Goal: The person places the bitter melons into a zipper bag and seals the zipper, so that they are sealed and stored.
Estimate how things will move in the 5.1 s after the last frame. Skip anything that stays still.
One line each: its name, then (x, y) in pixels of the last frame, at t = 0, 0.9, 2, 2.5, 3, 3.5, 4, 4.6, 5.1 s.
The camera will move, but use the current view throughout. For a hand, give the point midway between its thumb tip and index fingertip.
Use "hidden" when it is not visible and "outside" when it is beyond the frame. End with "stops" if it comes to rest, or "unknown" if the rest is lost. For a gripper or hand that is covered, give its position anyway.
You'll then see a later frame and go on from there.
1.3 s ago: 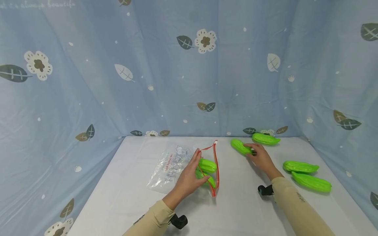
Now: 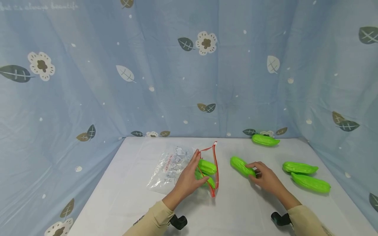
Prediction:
green bitter melon: (243, 167) (241, 175) (237, 172) (229, 170) (222, 168) (217, 165) (215, 163) (212, 162) (210, 161)
right hand: (247, 174) (246, 183) (243, 178) (235, 177) (228, 174) (222, 171) (220, 168) (218, 167) (217, 166)

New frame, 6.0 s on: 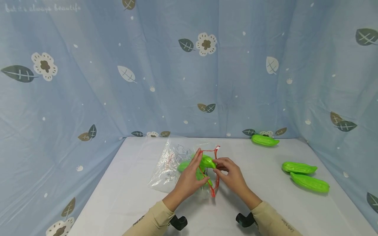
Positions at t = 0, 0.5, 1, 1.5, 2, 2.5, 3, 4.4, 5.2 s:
green bitter melon: (311, 184) (311, 184) (311, 184) (311, 184) (311, 184) (311, 184) (311, 184) (305, 182) (273, 179)
right hand: (212, 168) (210, 168) (210, 169) (219, 172) (236, 174) (255, 176) (276, 181) (310, 183) (276, 183)

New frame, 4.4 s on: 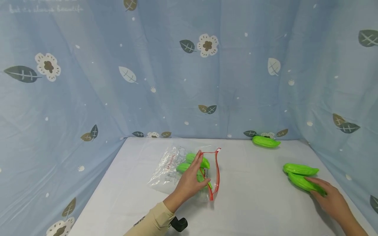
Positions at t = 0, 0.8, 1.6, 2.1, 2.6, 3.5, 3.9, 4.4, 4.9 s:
green bitter melon: (307, 184) (275, 181) (248, 179) (244, 178) (245, 178) (245, 178) (241, 178) (232, 180) (223, 184)
right hand: (311, 186) (277, 185) (250, 182) (248, 183) (249, 184) (249, 183) (247, 184) (237, 186) (228, 188)

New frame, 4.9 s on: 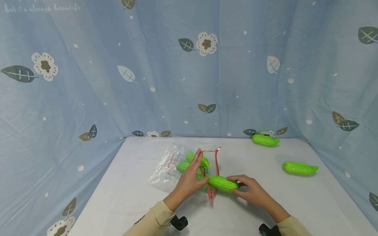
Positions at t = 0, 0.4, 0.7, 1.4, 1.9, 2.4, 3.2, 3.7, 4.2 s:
green bitter melon: (223, 183) (218, 183) (216, 176) (212, 170) (211, 169) (208, 168) (203, 165) (200, 163) (196, 162)
right hand: (228, 187) (222, 186) (221, 181) (216, 175) (215, 174) (213, 172) (210, 169) (207, 167) (204, 168)

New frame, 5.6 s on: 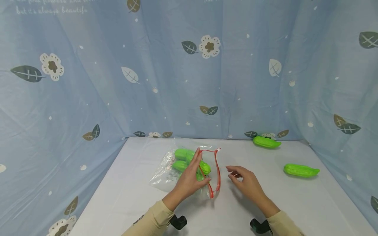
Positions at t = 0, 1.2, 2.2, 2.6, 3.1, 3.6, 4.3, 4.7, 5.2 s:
green bitter melon: (301, 171) (301, 171) (301, 170) (298, 168) (293, 165) (291, 166) (281, 168) (271, 169) (261, 173)
right hand: (227, 174) (274, 175) (300, 173) (298, 171) (293, 171) (292, 172) (283, 175) (274, 177) (265, 181)

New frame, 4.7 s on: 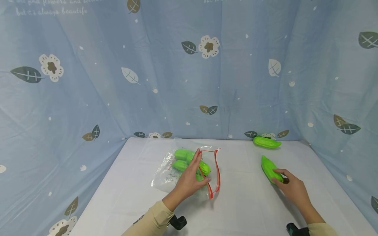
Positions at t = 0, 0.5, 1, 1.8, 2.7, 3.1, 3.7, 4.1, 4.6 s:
green bitter melon: (271, 170) (261, 173) (251, 179) (242, 183) (239, 182) (236, 179) (225, 175) (221, 171) (217, 169)
right hand: (274, 177) (265, 181) (254, 186) (246, 192) (244, 190) (241, 187) (229, 182) (225, 178) (221, 177)

